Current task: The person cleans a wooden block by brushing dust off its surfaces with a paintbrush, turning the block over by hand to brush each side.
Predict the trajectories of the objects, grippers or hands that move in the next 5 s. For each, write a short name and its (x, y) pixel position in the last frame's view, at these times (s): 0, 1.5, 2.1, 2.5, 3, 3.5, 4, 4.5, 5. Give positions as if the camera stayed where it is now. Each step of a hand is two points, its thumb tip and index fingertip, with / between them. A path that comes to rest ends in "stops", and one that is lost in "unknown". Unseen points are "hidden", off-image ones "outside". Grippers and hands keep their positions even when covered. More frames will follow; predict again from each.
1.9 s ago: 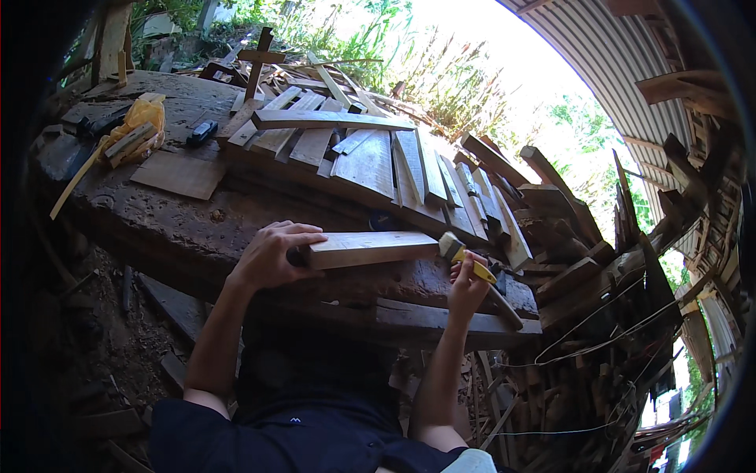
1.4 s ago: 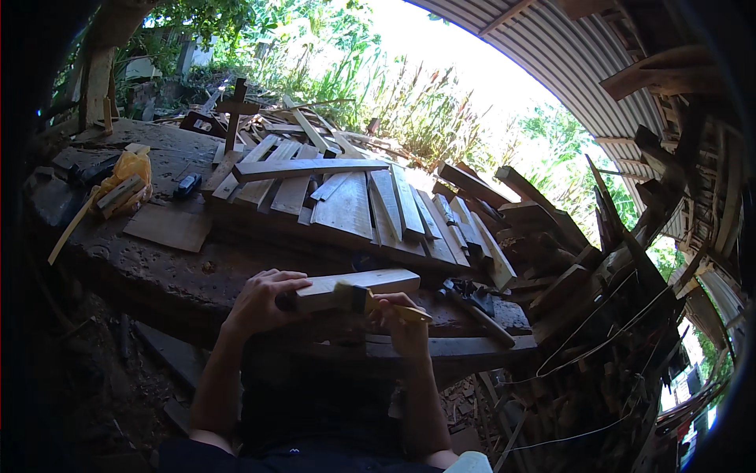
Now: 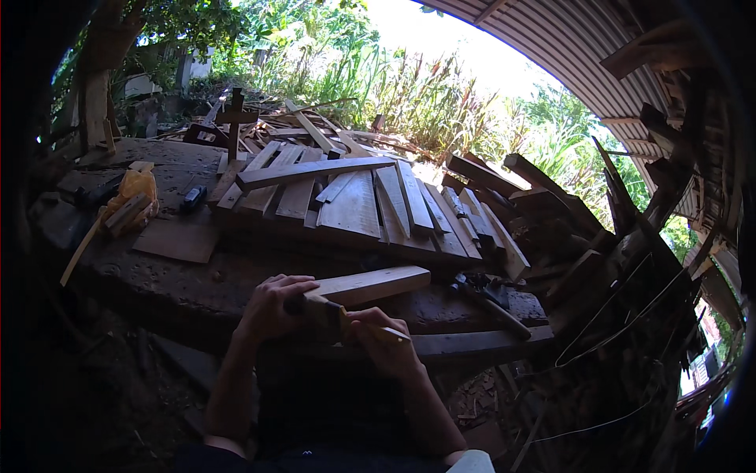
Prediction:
wooden block: (364, 287) (366, 282) (343, 261) (326, 246) (368, 280) (353, 273) (360, 277) (359, 280) (361, 284)
yellow-handled paintbrush: (352, 320) (353, 314) (426, 287) (383, 299) (460, 300) (428, 330) (424, 339) (440, 332) (467, 330)
left hand: (309, 312)/(315, 285) (316, 307)/(314, 280) (297, 266)/(289, 236) (299, 260)/(287, 221) (387, 305)/(384, 270) (392, 317)/(396, 291) (387, 325)/(390, 295) (382, 327)/(385, 299) (380, 333)/(385, 302)
right hand: (358, 324)/(355, 318) (360, 321)/(356, 309) (423, 286)/(420, 279) (385, 303)/(379, 288) (464, 308)/(457, 295) (454, 329)/(444, 323) (434, 342)/(428, 334) (447, 335)/(441, 329) (468, 335)/(463, 326)

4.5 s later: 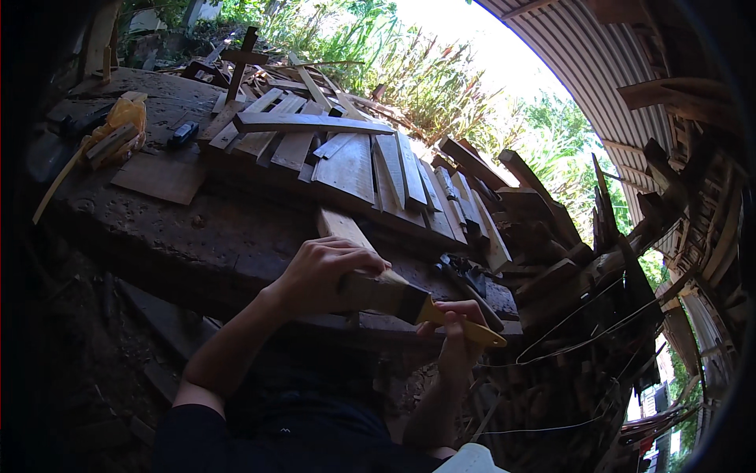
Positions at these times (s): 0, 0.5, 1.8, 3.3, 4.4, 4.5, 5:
wooden block: (353, 245) (356, 249) (344, 252) (343, 252) (282, 240) (284, 230) (304, 235)
yellow-handled paintbrush: (431, 311) (459, 313) (384, 335) (371, 330) (307, 282) (320, 263) (335, 268)
left hand: (370, 297)/(378, 269) (368, 304)/(379, 272) (358, 316)/(364, 284) (356, 315)/(364, 281) (250, 297)/(217, 243) (240, 281)/(213, 227) (267, 299)/(230, 218)
right hand: (439, 315)/(432, 308) (459, 318)/(454, 308) (394, 344)/(389, 328) (391, 338)/(387, 331) (328, 285)/(317, 270) (332, 267)/(319, 255) (352, 266)/(337, 254)

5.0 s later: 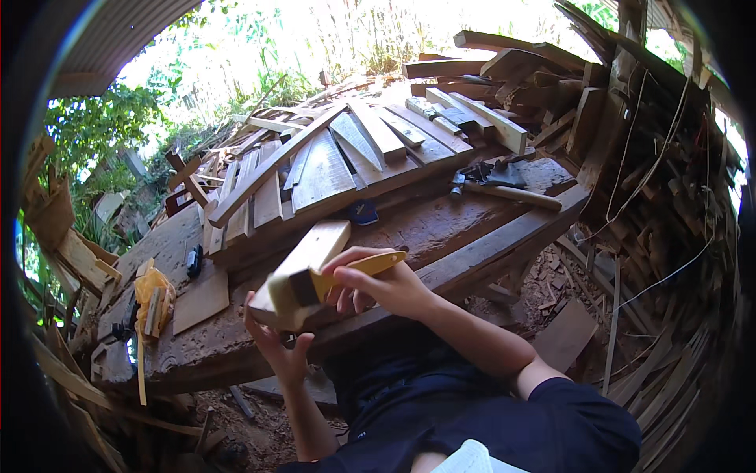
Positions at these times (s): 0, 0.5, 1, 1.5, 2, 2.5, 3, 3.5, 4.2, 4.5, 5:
wooden block: (305, 266) (308, 265) (321, 276) (335, 264) (330, 265) (348, 273) (363, 237) stops
yellow-handled paintbrush: (331, 279) (377, 235) (365, 256) (398, 234) (389, 229) (383, 247) (392, 244) (379, 250) (370, 258) (363, 271) (370, 282)
left hand: (307, 334)/(249, 297) (301, 327)/(267, 278) (339, 330)/(292, 287) (355, 314)/(329, 264) (341, 315)/(287, 266) (337, 308)/(314, 280) (339, 275)/(324, 245) (327, 262)/(324, 247) (309, 259)/(318, 244) stops
right hand: (341, 268)/(327, 266) (384, 227)/(376, 226) (371, 264)/(363, 257) (413, 229)/(404, 225) (396, 229)/(389, 225) (396, 252)/(385, 243) (401, 246)/(393, 240) (392, 251)/(383, 245) (378, 268)/(368, 257) (376, 282)/(362, 274) (383, 284)/(367, 279)

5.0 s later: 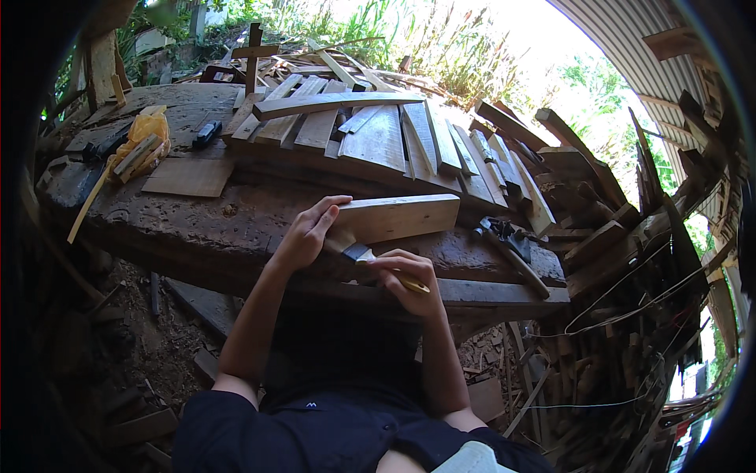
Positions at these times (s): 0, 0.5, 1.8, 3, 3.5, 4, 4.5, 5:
yellow-handled paintbrush: (376, 261) (381, 246) (377, 244) (374, 262) (383, 250) (397, 237) (386, 259) (398, 249)
left hand: (334, 206)/(348, 199) (335, 205)/(349, 200) (337, 205)/(349, 196) (342, 210)/(352, 198) (344, 213)/(350, 199) (348, 219)/(349, 202) (353, 224)/(350, 204) (362, 213)/(362, 198)
right hand: (385, 270)/(375, 257) (384, 267)/(377, 247) (385, 265)/(376, 246) (385, 268)/(375, 251) (387, 262)/(378, 248) (396, 255)/(391, 240) (388, 270)/(380, 256) (402, 255)/(394, 242)

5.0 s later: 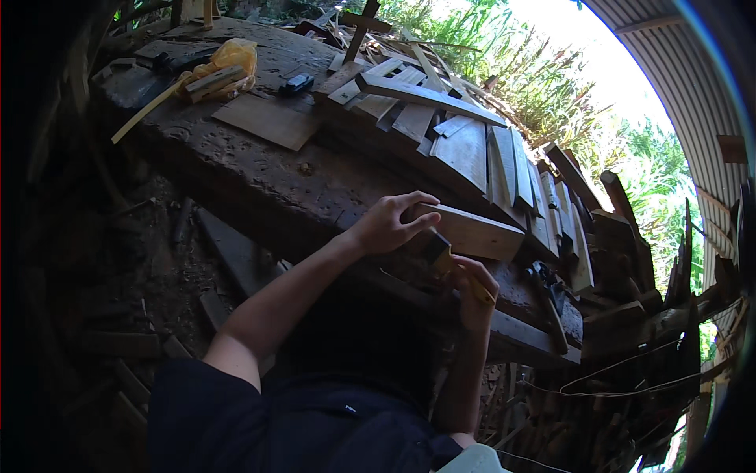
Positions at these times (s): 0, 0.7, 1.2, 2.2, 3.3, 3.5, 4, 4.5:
yellow-handled paintbrush: (452, 264) (441, 268) (460, 248) (441, 261) (433, 267) (464, 250) (441, 253) (446, 259)
left hand: (431, 218)/(432, 203) (419, 215)/(420, 201) (410, 203)/(415, 199) (411, 200)/(418, 199) (414, 213)/(417, 198) (414, 213)/(417, 200) (413, 211)/(417, 199) (419, 222)/(422, 205)
right hand: (454, 270)/(450, 255) (445, 267)/(439, 259) (459, 255)/(455, 245) (451, 269)/(447, 254) (452, 273)/(446, 257) (460, 267)/(455, 252) (449, 269)/(449, 250) (446, 273)/(447, 253)

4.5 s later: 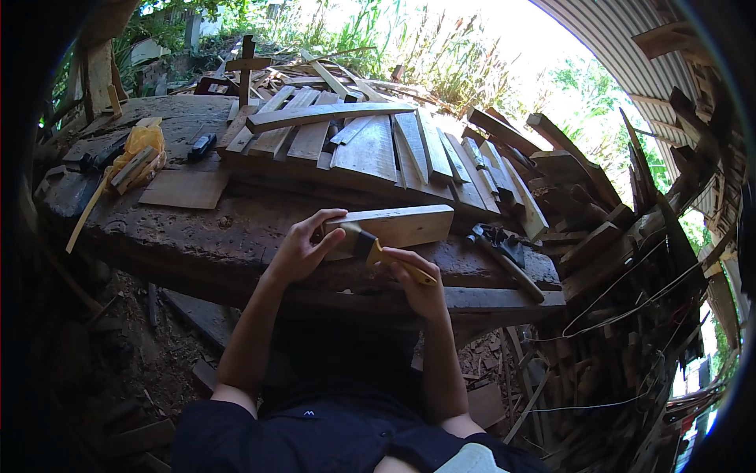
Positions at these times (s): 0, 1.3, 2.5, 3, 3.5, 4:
yellow-handled paintbrush: (383, 255) (390, 244) (399, 239) (386, 248) (373, 272) (380, 257)

